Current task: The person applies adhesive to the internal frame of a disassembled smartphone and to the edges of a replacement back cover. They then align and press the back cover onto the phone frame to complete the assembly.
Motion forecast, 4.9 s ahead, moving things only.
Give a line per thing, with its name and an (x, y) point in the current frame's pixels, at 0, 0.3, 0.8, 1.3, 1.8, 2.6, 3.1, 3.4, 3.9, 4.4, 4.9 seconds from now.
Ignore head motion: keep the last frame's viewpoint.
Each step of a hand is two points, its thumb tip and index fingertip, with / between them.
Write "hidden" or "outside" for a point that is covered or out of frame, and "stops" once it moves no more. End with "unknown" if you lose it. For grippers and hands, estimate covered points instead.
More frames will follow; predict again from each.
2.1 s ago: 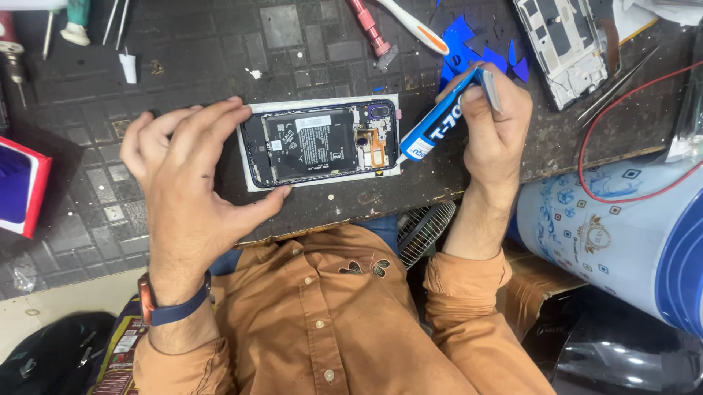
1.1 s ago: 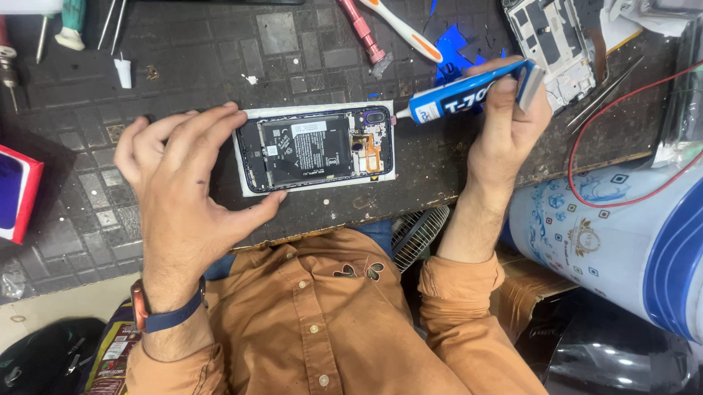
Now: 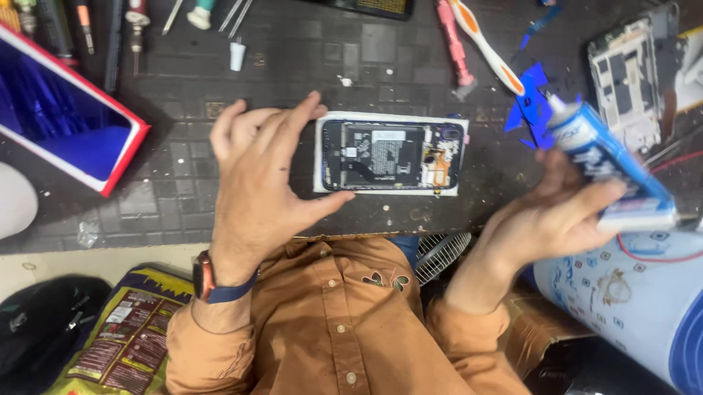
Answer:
blue and white T-7000 glue tube: (610, 165) (408, 192) (373, 169) (448, 206) (433, 229) (445, 206) (439, 205) (439, 202) (435, 202) (430, 203) (457, 216)
glossy blue phone back cover with black inside: (53, 110) (53, 110) (53, 110) (53, 110) (53, 110) outside outside outside (13, 67) outside (258, 129)
red and white Combo Assembly box: (55, 113) (55, 113) (55, 113) (55, 113) (55, 113) outside outside outside outside outside outside
left hand: (350, 199)/(314, 95) (347, 202)/(317, 99) (341, 202)/(308, 103) (339, 208)/(302, 108) (276, 166)/(267, 152) (89, 98)/outside (78, 125)/outside (65, 137)/outside (78, 134)/outside outside (90, 176)/(227, 109)
right hand: (609, 183)/(622, 159) (433, 211)/(439, 183) (394, 183)/(400, 161) (470, 225)/(466, 195) (463, 237)/(448, 207) (472, 215)/(459, 189) (465, 214)/(451, 187) (463, 212)/(449, 185) (460, 209)/(447, 184) (457, 207)/(443, 185) (483, 223)/(470, 200)

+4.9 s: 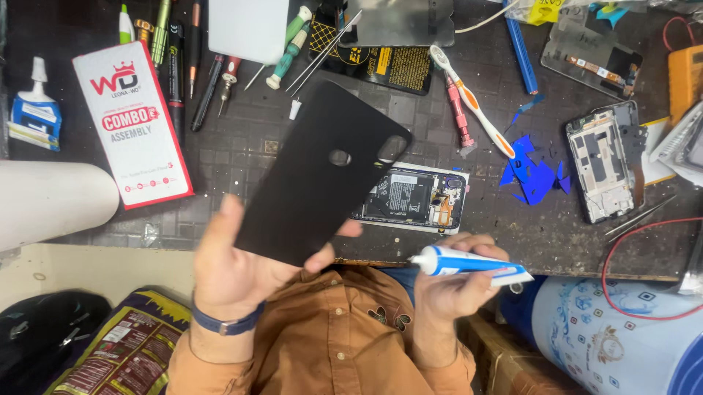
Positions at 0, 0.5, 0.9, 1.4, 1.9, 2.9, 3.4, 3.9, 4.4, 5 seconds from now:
blue and white T-7000 glue tube: (470, 264) (470, 330) (455, 338) (452, 365) (445, 357) (429, 338) (442, 321) (464, 309) (473, 303) (502, 285)
glossy blue phone back cover with black inside: (319, 176) (394, 218) (420, 236) (363, 257) (382, 252) (404, 256) (406, 259) (404, 266) (403, 269) (402, 279)
left hand: (228, 188)/(317, 156) (353, 228)/(410, 212) (382, 245)/(432, 234) (325, 290)/(383, 244) (341, 254)/(401, 254) (370, 259)/(423, 262) (370, 261)/(424, 263) (369, 271)/(419, 272) (368, 277)/(421, 272) (365, 287)/(422, 276)
right hand: (493, 271)/(481, 253) (494, 341)/(504, 308) (465, 344)/(476, 324) (453, 379)/(466, 346) (441, 368)/(463, 343) (432, 344)/(452, 324) (440, 322)/(468, 316) (471, 309)/(488, 301) (482, 301)/(500, 290) (515, 292)/(537, 283)

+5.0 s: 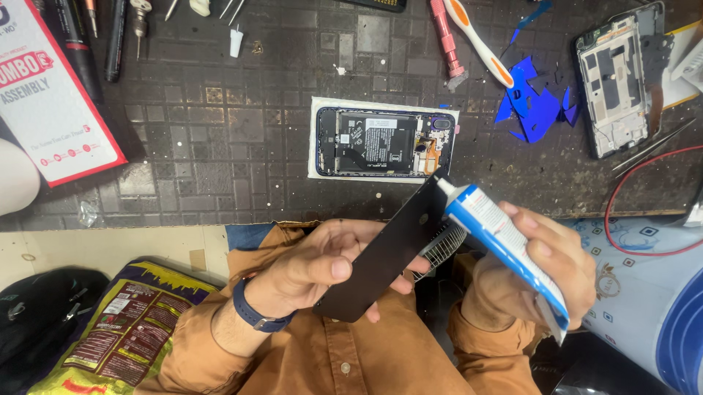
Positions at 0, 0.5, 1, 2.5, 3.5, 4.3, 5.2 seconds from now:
blue and white T-7000 glue tube: (505, 246) (508, 320) (437, 336) (459, 310) (467, 349) (435, 344) (457, 337)
glossy blue phone back cover with black inside: (384, 250) (368, 197) (325, 169) (292, 172) (358, 192) stops
left hand: (342, 261)/(413, 236) (328, 237)/(392, 183) (317, 240)/(363, 134) (313, 263)/(331, 131) (282, 217)/(389, 182) (284, 220)/(386, 186) (292, 237)/(387, 175)
right hand: (521, 254)/(548, 241) (509, 318)/(562, 314) (430, 326)/(475, 327) (474, 320)/(503, 302) (466, 358)/(506, 337) (459, 358)/(480, 332) (465, 346)/(501, 333)

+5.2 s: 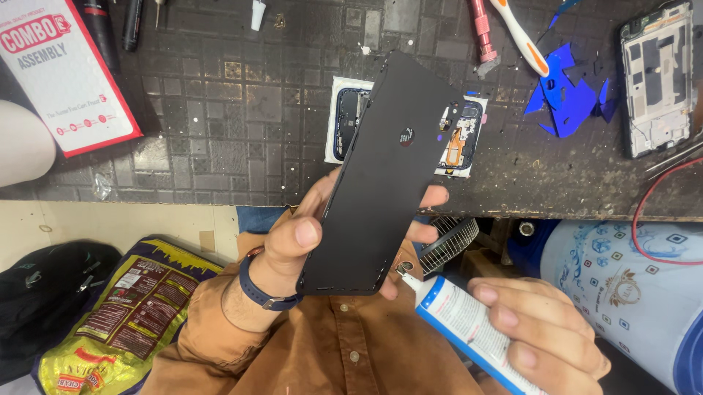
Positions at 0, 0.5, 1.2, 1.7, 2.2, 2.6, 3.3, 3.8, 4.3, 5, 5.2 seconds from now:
blue and white T-7000 glue tube: (475, 335) (466, 333) (506, 309) (522, 296) (544, 281) (547, 275) (606, 265) (567, 280) (568, 263) (569, 260) (576, 256)
glossy blue phone back cover with black inside: (377, 178) (382, 188) (388, 203) (388, 212) (392, 217) (392, 218) (394, 218) (404, 236) (403, 242) stops
left hand: (313, 220)/(411, 163) (322, 226)/(415, 164) (323, 238)/(419, 170) (325, 247)/(420, 178) (327, 251)/(421, 179) (329, 249)/(422, 177) (329, 252)/(419, 180) (358, 270)/(427, 184) (355, 282)/(429, 188) stops
right hand: (483, 345)/(523, 335) (494, 340)/(515, 332) (498, 321)/(543, 309) (511, 297)/(562, 296) (528, 284)/(589, 280) (545, 277)/(590, 267) (616, 268)/(650, 258) (569, 277)/(608, 270) (565, 265)/(605, 252) (580, 271)/(608, 247) (590, 270)/(616, 247)

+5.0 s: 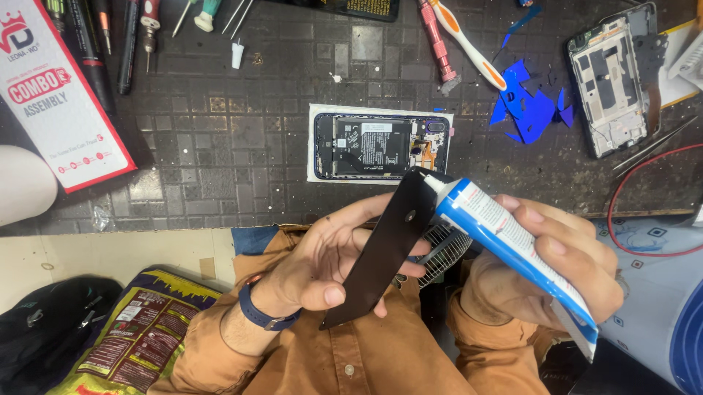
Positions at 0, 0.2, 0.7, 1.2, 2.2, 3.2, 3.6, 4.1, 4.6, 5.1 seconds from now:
blue and white T-7000 glue tube: (514, 252) (522, 250) (526, 253) (532, 246) (257, 145) (199, 105) stops
glossy blue phone back cover with black inside: (382, 250) (383, 252) (383, 251) (381, 246) (225, 318) (208, 281) (390, 179) (399, 153) (393, 150) (390, 147)
left hand: (337, 288)/(404, 197) (337, 292)/(405, 197) (337, 290)/(405, 194) (329, 288)/(401, 192) (236, 258)/(288, 228) (277, 311)/(182, 203) (357, 209)/(390, 123) (364, 184)/(408, 99) (360, 182)/(397, 94) (360, 182)/(396, 90)
right hand: (538, 264)/(564, 240) (547, 262)/(572, 239) (543, 258)/(574, 240) (559, 261)/(578, 234) (294, 161)/(284, 118) (325, 217)/(346, 186) (404, 230)/(488, 169) (407, 197)/(437, 122) (404, 195)/(430, 118) (400, 194)/(425, 117)

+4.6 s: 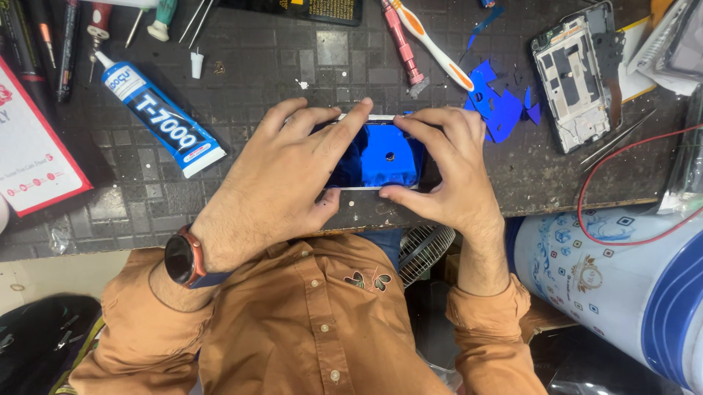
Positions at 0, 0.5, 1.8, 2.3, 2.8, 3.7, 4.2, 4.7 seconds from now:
glossy blue phone back cover with black inside: (365, 155) (362, 152) (358, 154) (357, 154) (356, 156) (351, 155) stops
left hand: (334, 189)/(364, 100) (333, 189)/(362, 95) (335, 189)/(352, 84) (334, 189)/(351, 87) (334, 191)/(347, 84) (319, 194)/(326, 111) (303, 202)/(303, 128) (312, 203)/(306, 121)

